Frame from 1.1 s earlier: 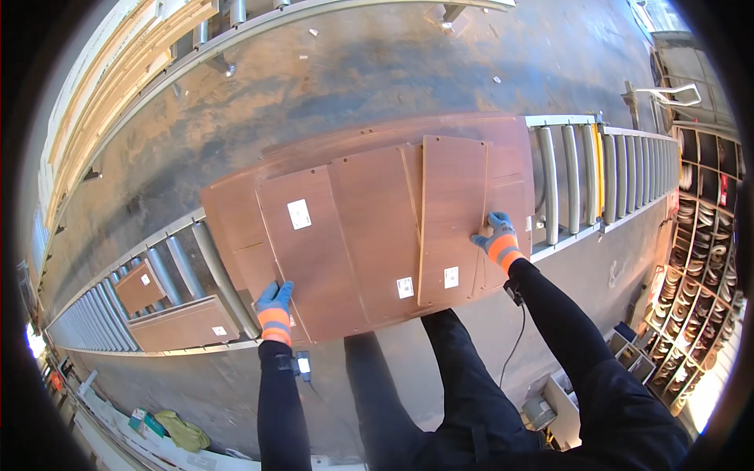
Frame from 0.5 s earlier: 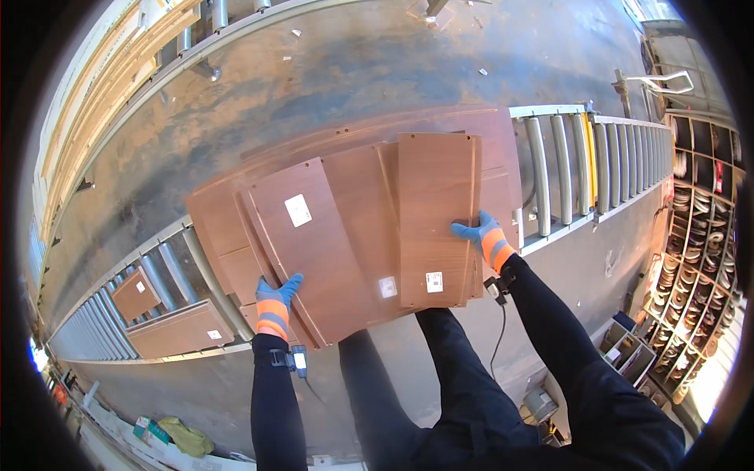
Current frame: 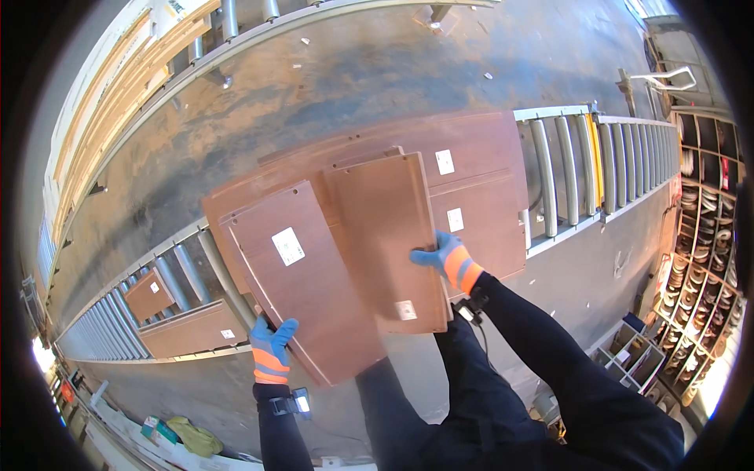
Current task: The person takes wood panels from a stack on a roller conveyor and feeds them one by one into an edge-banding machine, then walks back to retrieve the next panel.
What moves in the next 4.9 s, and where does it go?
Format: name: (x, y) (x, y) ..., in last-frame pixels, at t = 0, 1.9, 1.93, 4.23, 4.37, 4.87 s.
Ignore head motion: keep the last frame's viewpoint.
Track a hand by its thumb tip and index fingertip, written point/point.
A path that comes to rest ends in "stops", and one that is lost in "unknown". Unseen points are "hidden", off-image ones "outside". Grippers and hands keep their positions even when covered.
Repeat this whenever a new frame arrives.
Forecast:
small brown wood panel: (302, 283) (156, 348) (153, 347) (328, 315) stops
small brown wood panel: (389, 241) hidden hidden (461, 291) (465, 305) (354, 283)
left hand: (293, 319)/(280, 302) (165, 355)/(168, 344) (160, 354)/(163, 343) (263, 324)/(263, 317) (257, 319)/(264, 314) (261, 319)/(269, 314)
right hand: (415, 250)/(415, 238) (175, 342)/(180, 320) (170, 338)/(174, 317) (540, 264)/(535, 267) (554, 280)/(543, 283) (398, 297)/(412, 292)

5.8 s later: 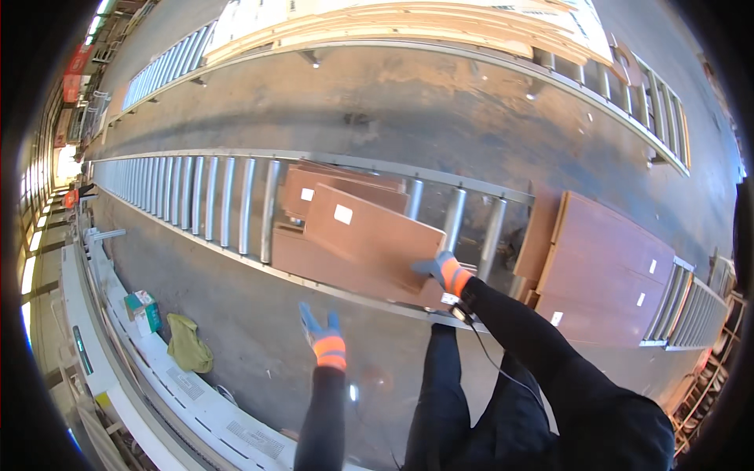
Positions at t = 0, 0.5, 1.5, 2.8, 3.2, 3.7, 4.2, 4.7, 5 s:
small brown wood panel: (372, 239) (340, 206) stops
bunch of long narrow wood panels: (607, 277) (607, 277) (612, 291) (629, 257) (625, 286) (604, 324) (607, 335) (569, 356) (500, 354)
left hand: (334, 311)/(305, 301) (396, 356)/(386, 342) (524, 255)/(506, 246) (554, 203)/(537, 200) (549, 247)/(536, 245) (522, 308)/(511, 303) (528, 316)/(516, 310) (462, 337)/(455, 335) (380, 322)/(361, 314)
right hand: (423, 265)/(417, 262) (479, 289)/(478, 289) (648, 292)/(643, 297) (671, 252)/(663, 256) (665, 288)/(660, 288) (649, 327)/(646, 327) (658, 328)/(649, 327) (644, 342)/(634, 342) (607, 333)/(594, 334)

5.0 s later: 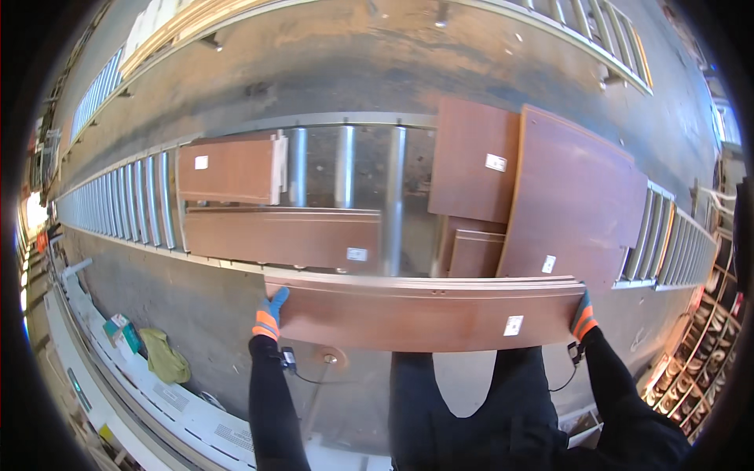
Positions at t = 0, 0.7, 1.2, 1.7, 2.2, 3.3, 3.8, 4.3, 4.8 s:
bunch of long narrow wood panels: (424, 316) (285, 247) (274, 241) (255, 237) stops
large square wood panel: (568, 200) (568, 200) (568, 200) (560, 207) (580, 220) outside outside outside outside
left hand: (280, 287)/(266, 281) (267, 251)/(246, 243) (333, 252)/(314, 237) (485, 252)/(480, 248) (492, 246)/(491, 255) outside outside outside outside
right hand: (582, 279)/(564, 281) (462, 269)/(458, 275) (537, 309)/(531, 315) (603, 262)/(604, 266) (617, 262)/(610, 265) (591, 417)/(593, 409) outside outside outside

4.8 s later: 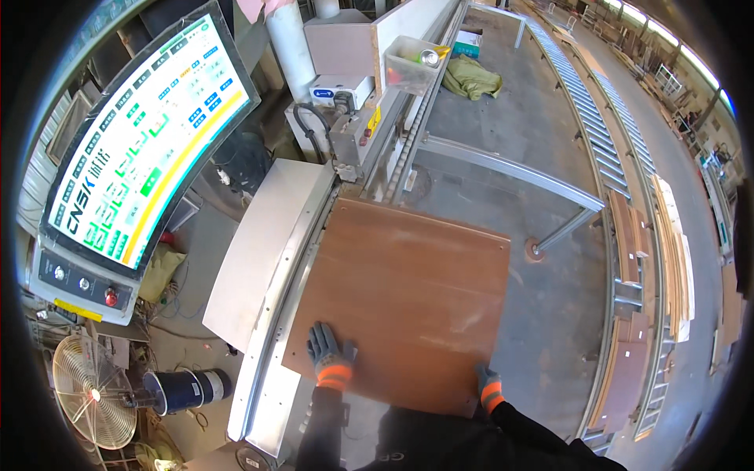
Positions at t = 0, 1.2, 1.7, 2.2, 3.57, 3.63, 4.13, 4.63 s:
large square wood panel: (403, 304) (532, 253) hidden hidden hidden hidden (472, 70) (472, 70)
large square wood panel: (628, 377) (628, 377) (628, 377) (628, 377) (643, 375) (641, 380) (641, 339) (576, 376)
left hand: (345, 341)/(321, 323) (510, 320)/(508, 298) (592, 334)/(593, 325) (616, 332)/(612, 331) (642, 328)/(632, 328) (635, 328)/(626, 326) (597, 331)/(585, 326) (497, 363)/(490, 353)
right hand: (481, 360)/(478, 365) (547, 403)/(542, 407) (584, 436)/(573, 438) (604, 427)/(596, 430) (614, 427)/(607, 429) (612, 427)/(609, 428) (626, 401)/(620, 402) (632, 359)/(628, 350)

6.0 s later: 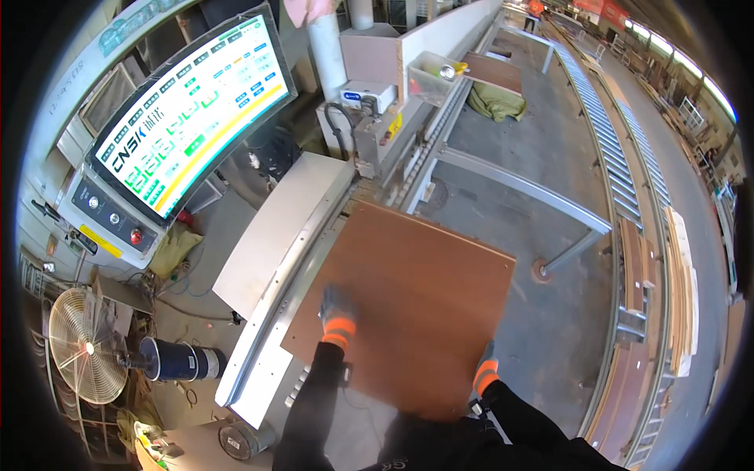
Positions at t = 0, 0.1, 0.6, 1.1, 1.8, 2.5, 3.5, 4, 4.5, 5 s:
large square wood panel: (403, 306) (399, 300) (403, 264) (435, 231) (559, 193) stops
long narrow wood panel: (608, 407) (608, 407) (608, 407) (608, 407) (608, 407) (608, 407) (599, 402) (646, 351) (648, 288) (649, 295)
left hand: (350, 292)/(335, 283) (355, 306)/(338, 289) (359, 272)/(340, 253) (392, 243)/(377, 230) (536, 358)/(534, 355) (613, 362)/(606, 365) (601, 397)/(599, 395) (641, 330)/(638, 334) (645, 304)/(643, 308) (621, 343)/(619, 345)
right hand: (473, 366)/(476, 350) (469, 347)/(481, 332) (478, 306)/(469, 311) (533, 411)/(531, 410) (565, 457)/(558, 458) (598, 460)/(590, 464) (571, 466)/(565, 465) (642, 400)/(642, 397) (653, 321)/(650, 322) (605, 404)/(604, 406)

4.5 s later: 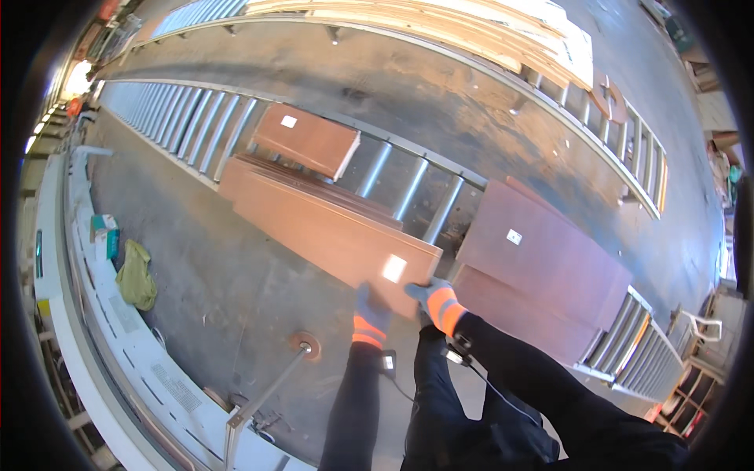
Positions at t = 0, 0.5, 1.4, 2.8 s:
long narrow wood panel: (333, 239) (356, 213) stops
long wide wood panel: (548, 253) (548, 253) (562, 286) outside
left hand: (368, 282)/(377, 278) (435, 305)/(437, 307) (406, 248)/(416, 237) outside
right hand: (417, 284)/(418, 282) (523, 343)/(524, 342) (619, 313)/(617, 321) (613, 377)/(600, 370)

